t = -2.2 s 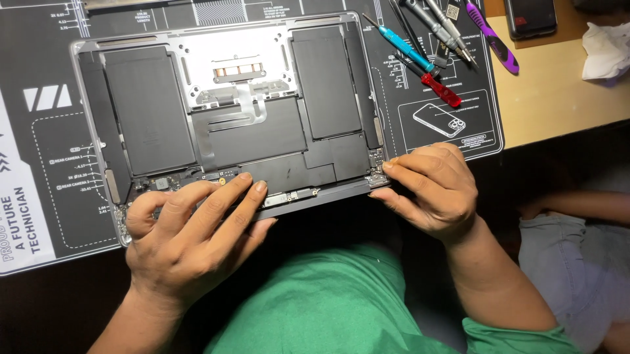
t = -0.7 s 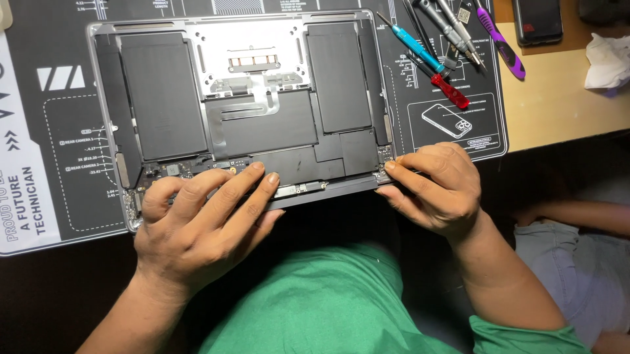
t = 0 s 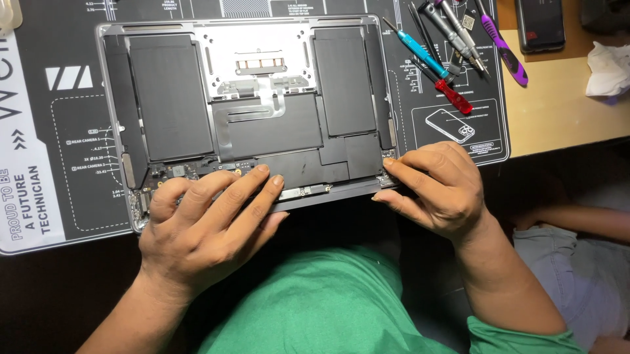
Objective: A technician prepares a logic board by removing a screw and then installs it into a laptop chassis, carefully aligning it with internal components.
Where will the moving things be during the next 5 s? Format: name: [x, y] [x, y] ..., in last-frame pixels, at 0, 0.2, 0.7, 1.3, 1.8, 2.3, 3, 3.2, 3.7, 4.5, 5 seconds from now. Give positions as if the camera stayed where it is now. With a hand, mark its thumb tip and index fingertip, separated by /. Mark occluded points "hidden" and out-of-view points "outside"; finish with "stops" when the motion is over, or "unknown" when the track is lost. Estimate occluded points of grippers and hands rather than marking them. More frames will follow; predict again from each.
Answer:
left hand: [284, 206]/[276, 179] [282, 206]/[276, 178] [282, 206]/[276, 180] [281, 208]/[275, 181] [282, 209]/[275, 184] [284, 212]/[276, 181] [332, 200]/[328, 181] [318, 203]/[327, 183] [311, 210]/[320, 188] [134, 234]/[113, 213] [66, 161]/[19, 133]
right hand: [374, 194]/[388, 164] [373, 193]/[388, 163] [375, 194]/[387, 167] [372, 198]/[385, 168] [365, 197]/[376, 164] [365, 198]/[376, 164] [366, 196]/[377, 164] [368, 194]/[377, 163] [370, 190]/[382, 158] [367, 202]/[382, 157] [221, 237]/[214, 179]

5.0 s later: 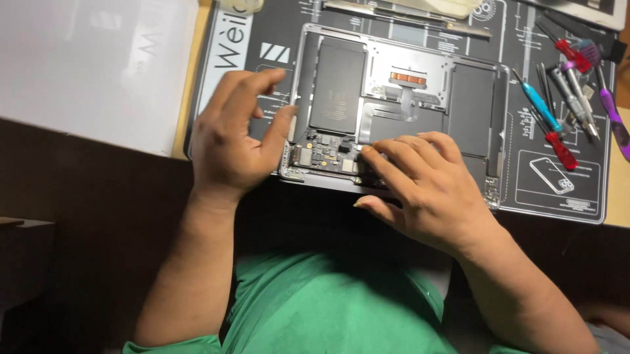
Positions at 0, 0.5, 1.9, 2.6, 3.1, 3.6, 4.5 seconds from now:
left hand: [289, 106]/[282, 77] [293, 105]/[281, 81] [292, 111]/[284, 90] [290, 114]/[282, 91] [284, 111]/[290, 99] [317, 140]/[314, 127] [316, 142]/[320, 136]
right hand: [355, 198]/[367, 152] [345, 188]/[361, 150] [365, 143]/[350, 134] [370, 146]/[355, 136] unknown

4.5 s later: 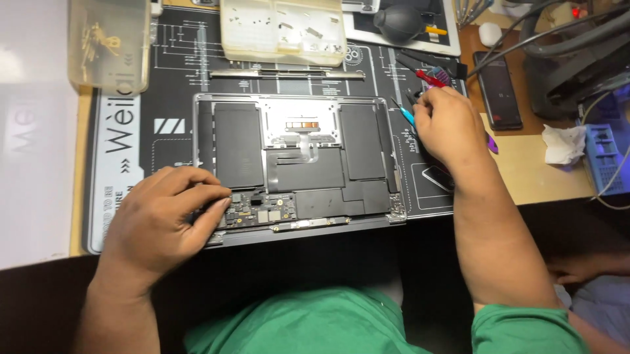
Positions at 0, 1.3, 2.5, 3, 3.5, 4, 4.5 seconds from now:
left hand: [223, 200]/[225, 194] [203, 210]/[196, 211] [196, 207]/[198, 210] [207, 213]/[207, 212] stops
right hand: [423, 104]/[424, 107] [258, 188]/[261, 195] [257, 188]/[268, 196] [254, 189]/[263, 195] stops

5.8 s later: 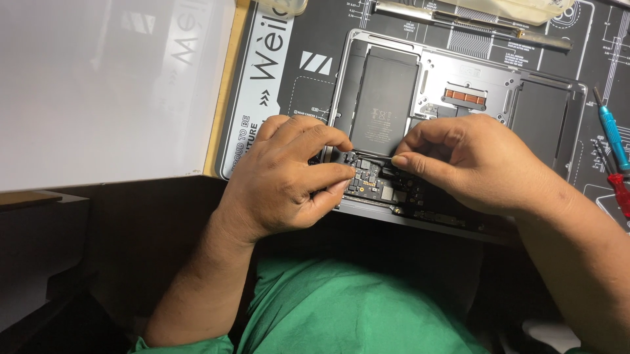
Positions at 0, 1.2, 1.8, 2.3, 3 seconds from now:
left hand: [346, 176]/[345, 178] [346, 176]/[346, 178] [349, 181]/[345, 176] [362, 194]/[347, 175] [361, 194]/[348, 175]

